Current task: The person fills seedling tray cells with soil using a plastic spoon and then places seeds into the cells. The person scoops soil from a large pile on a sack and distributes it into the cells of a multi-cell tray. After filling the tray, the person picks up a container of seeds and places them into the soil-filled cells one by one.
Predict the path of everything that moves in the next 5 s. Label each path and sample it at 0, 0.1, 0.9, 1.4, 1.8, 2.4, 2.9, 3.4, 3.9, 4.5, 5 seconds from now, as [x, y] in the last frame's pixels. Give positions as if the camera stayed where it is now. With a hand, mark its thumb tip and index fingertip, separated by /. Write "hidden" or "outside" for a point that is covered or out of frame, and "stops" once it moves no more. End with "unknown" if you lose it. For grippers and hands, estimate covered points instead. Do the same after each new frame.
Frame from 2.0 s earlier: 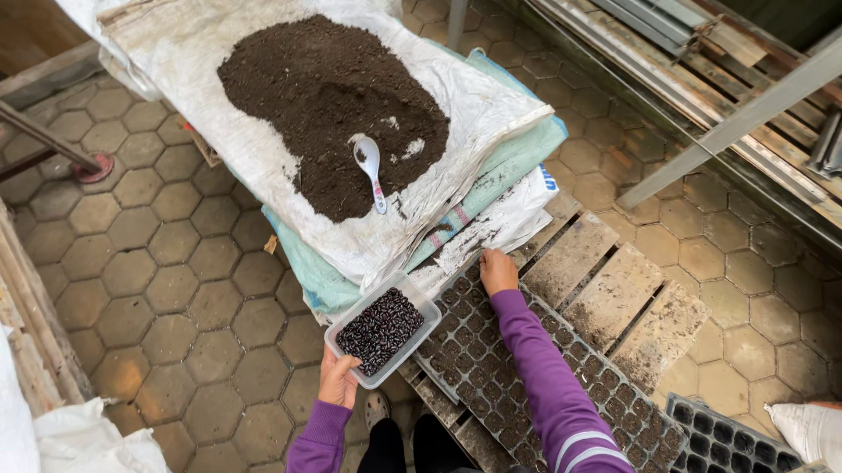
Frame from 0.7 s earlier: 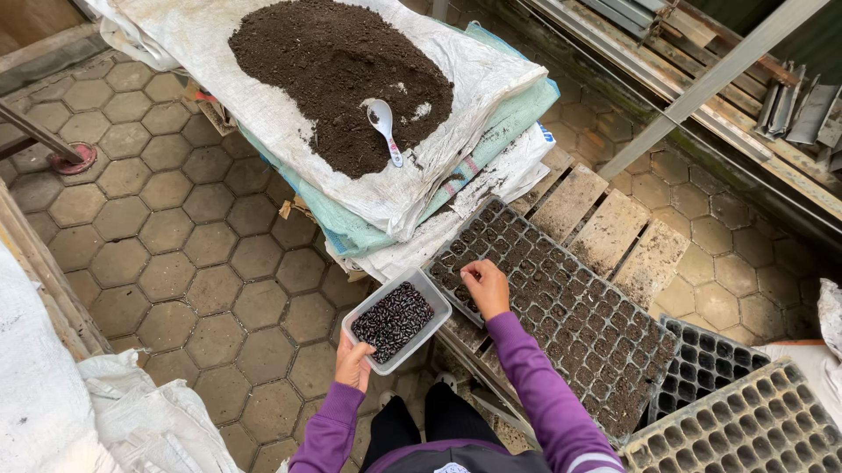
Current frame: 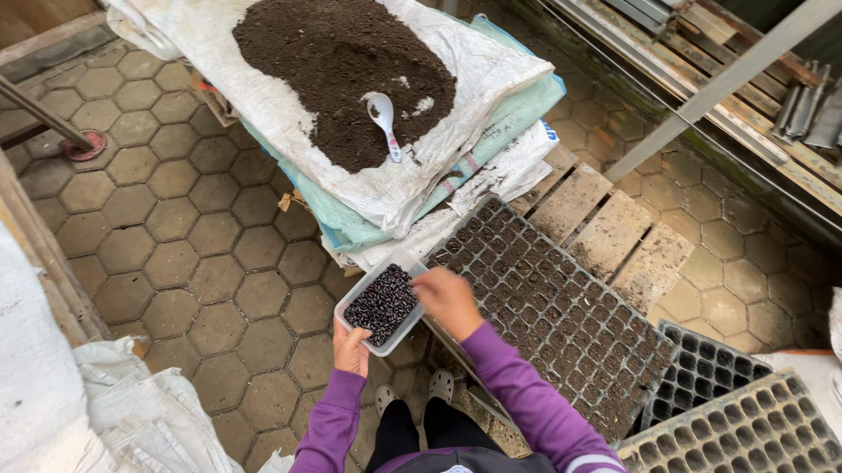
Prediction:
clear plastic container of black seeds: [385, 304] [386, 297] [380, 298] [396, 299] [406, 296] [401, 286] [411, 280] [410, 279] [411, 280] [419, 278] [409, 275]
left hand: [366, 334]/[352, 298] [366, 328]/[351, 295] [364, 332]/[344, 297] [378, 329]/[360, 295] [385, 325]/[370, 291] [381, 318]/[362, 286] [392, 311]/[375, 279] [393, 309]/[373, 276] [394, 311]/[375, 278] [397, 306]/[383, 273] [387, 302]/[374, 266]
right hand: [419, 290]/[417, 285] [391, 314]/[388, 305] [455, 263]/[457, 262] [419, 295]/[413, 289] [416, 292]/[416, 290] [465, 257]/[468, 255] [407, 294]/[409, 294] [480, 239]/[480, 242] [482, 243]/[482, 241] [421, 286]/[421, 286] [485, 238]/[487, 239]

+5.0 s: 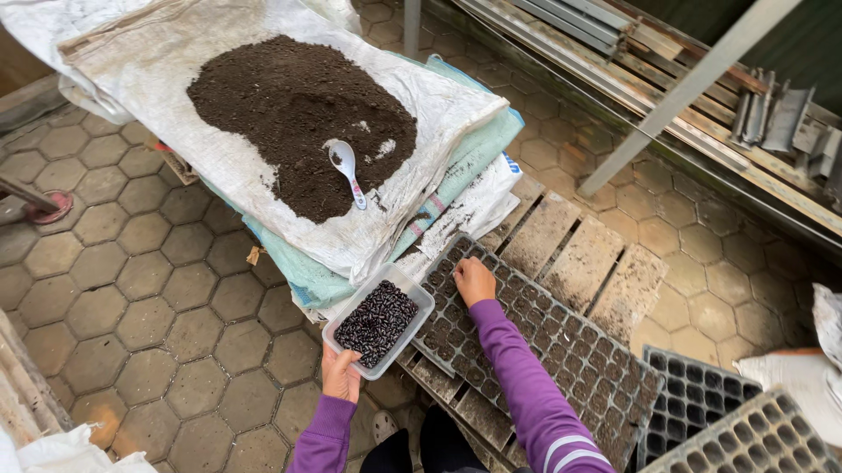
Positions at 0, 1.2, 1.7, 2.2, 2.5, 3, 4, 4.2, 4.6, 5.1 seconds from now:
clear plastic container of black seeds: [378, 322] [415, 302] [392, 307] [393, 315] [408, 309] [412, 310] [384, 322] [392, 321] [390, 328] [390, 321]
left hand: [356, 354]/[341, 316] [393, 331]/[377, 300] [374, 337]/[353, 303] [372, 346]/[355, 310] [387, 339]/[372, 307] [388, 339]/[373, 307] [364, 356]/[346, 321] [371, 355]/[355, 320] [368, 363]/[351, 324] [369, 357]/[352, 317]
right hand: [457, 273]/[460, 273] [412, 314]/[413, 314] [469, 263]/[471, 264] [470, 259]/[472, 257] [421, 321]/[419, 318] [407, 327]/[411, 325] [481, 252]/[478, 249] [404, 341]/[400, 332] [384, 357]/[385, 354] [402, 322]/[404, 320]

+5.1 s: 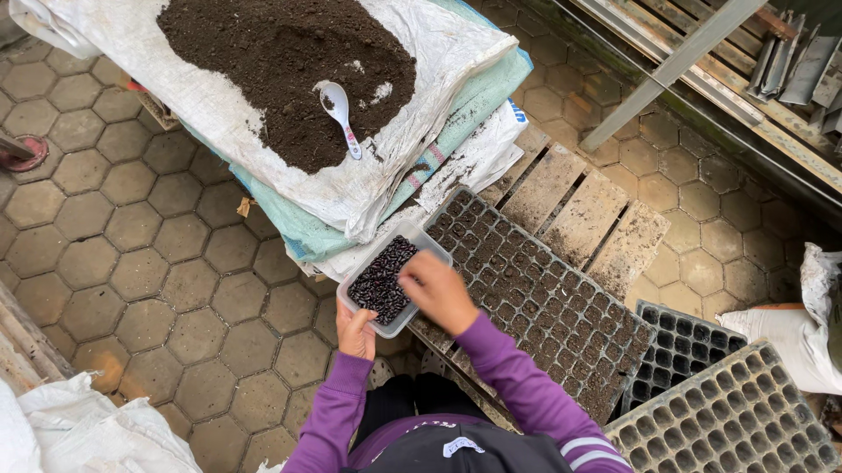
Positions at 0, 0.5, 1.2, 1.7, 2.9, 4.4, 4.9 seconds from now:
clear plastic container of black seeds: [392, 279] [350, 291] [367, 286] [363, 282] [385, 287] [400, 285] [394, 281]
left hand: [372, 314]/[354, 274] [330, 328]/[311, 292] [343, 318]/[329, 280] [344, 317]/[326, 279] [363, 320]/[347, 284] [378, 319]/[360, 284] [377, 319]/[356, 283]
right hand: [406, 281]/[408, 278] [430, 296]/[432, 295] [357, 314]/[360, 314] [433, 277]/[434, 274] [375, 315]/[378, 313] [396, 307]/[397, 307] [480, 244]/[479, 243]

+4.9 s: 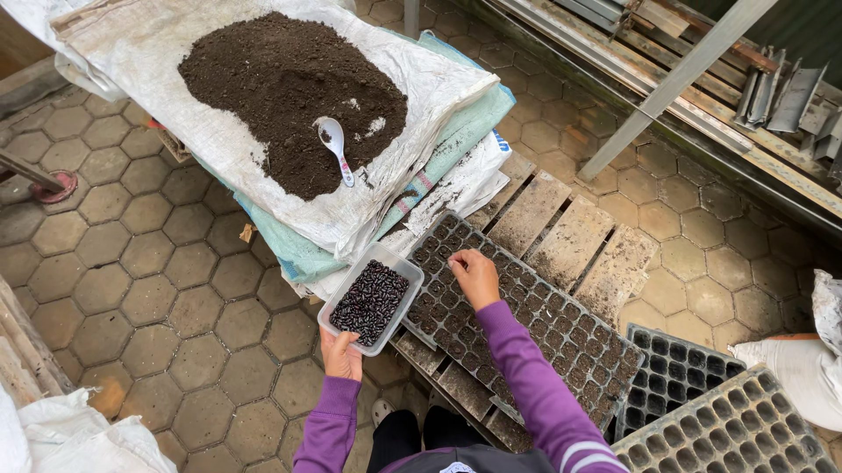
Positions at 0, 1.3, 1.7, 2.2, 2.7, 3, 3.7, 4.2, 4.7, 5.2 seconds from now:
clear plastic container of black seeds: [371, 300] [390, 289] [379, 289] [380, 291] [400, 287] [405, 287] [392, 279] [401, 283] [411, 281] [384, 289]
left hand: [354, 336]/[335, 302] [370, 323]/[350, 290] [362, 323]/[341, 288] [362, 324]/[344, 289] [380, 321]/[363, 288] [384, 318]/[368, 286] [373, 315]/[354, 282] [380, 314]/[364, 282] [387, 311]/[371, 280] [366, 321]/[346, 288]
right hand: [452, 263]/[452, 262] [382, 309]/[387, 310] [464, 255]/[466, 254] [457, 254]/[458, 251] [393, 308]/[393, 307] [397, 308]/[398, 302] [465, 251]/[467, 252] [403, 300]/[401, 297] [397, 303]/[402, 302] [480, 241]/[483, 240]

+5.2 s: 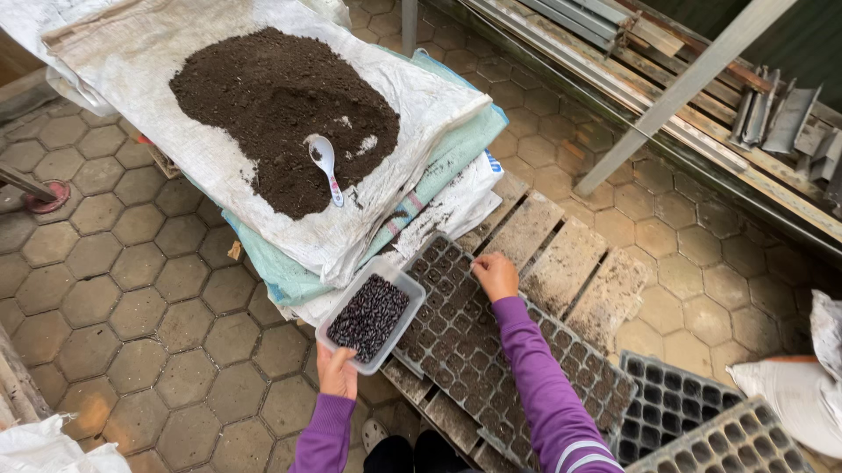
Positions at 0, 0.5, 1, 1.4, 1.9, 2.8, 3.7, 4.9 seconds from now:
clear plastic container of black seeds: [371, 317] [366, 321] [371, 319] [374, 334] [346, 346] [354, 333] [348, 326] [373, 326]
left hand: [351, 350]/[332, 314] [349, 359]/[329, 322] [353, 354]/[333, 318] [350, 371]/[335, 332] [325, 383]/[307, 344] [332, 370]/[314, 329] [328, 363]/[311, 325] [348, 361]/[332, 322]
right hand: [471, 267]/[474, 266] [466, 263]/[467, 263] [420, 294]/[416, 290] [357, 373]/[356, 370] [414, 333]/[414, 333] [400, 339]/[400, 335] [431, 331]/[433, 332] [360, 354]/[362, 353]

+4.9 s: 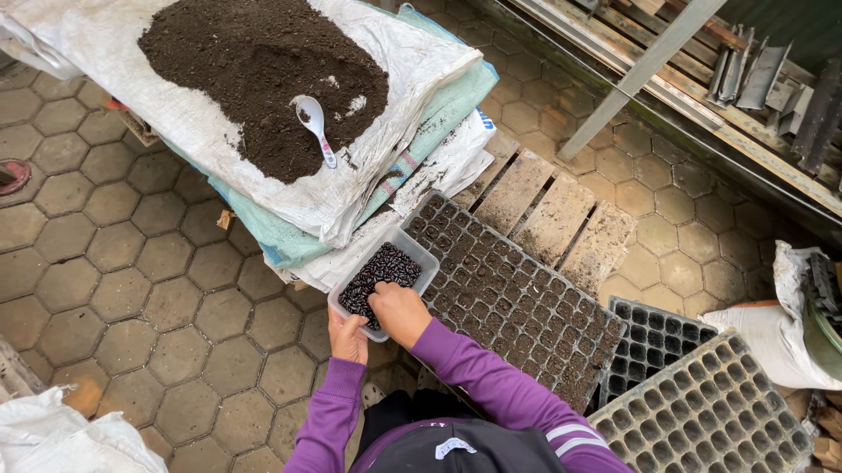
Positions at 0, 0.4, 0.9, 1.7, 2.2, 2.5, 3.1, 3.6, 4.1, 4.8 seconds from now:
clear plastic container of black seeds: [383, 282] [370, 284] [368, 284] [384, 288] [373, 287] [379, 285] [402, 280] [378, 290] [379, 291] [410, 265]
left hand: [361, 317]/[342, 281] [351, 317]/[333, 281] [349, 319]/[329, 283] [364, 323]/[347, 286] [352, 320]/[333, 287] [358, 317]/[339, 281] [379, 313]/[363, 278] [359, 323]/[339, 288] [359, 325]/[338, 290] [389, 297]/[372, 265]
right hand: [375, 308]/[377, 307] [444, 268]/[445, 268] [453, 255]/[451, 253] [390, 307]/[384, 303] [456, 264]/[456, 263] [458, 255]/[459, 253] [395, 307]/[396, 304] [458, 263]/[459, 262] [459, 255]/[461, 254] [406, 286]/[406, 285]

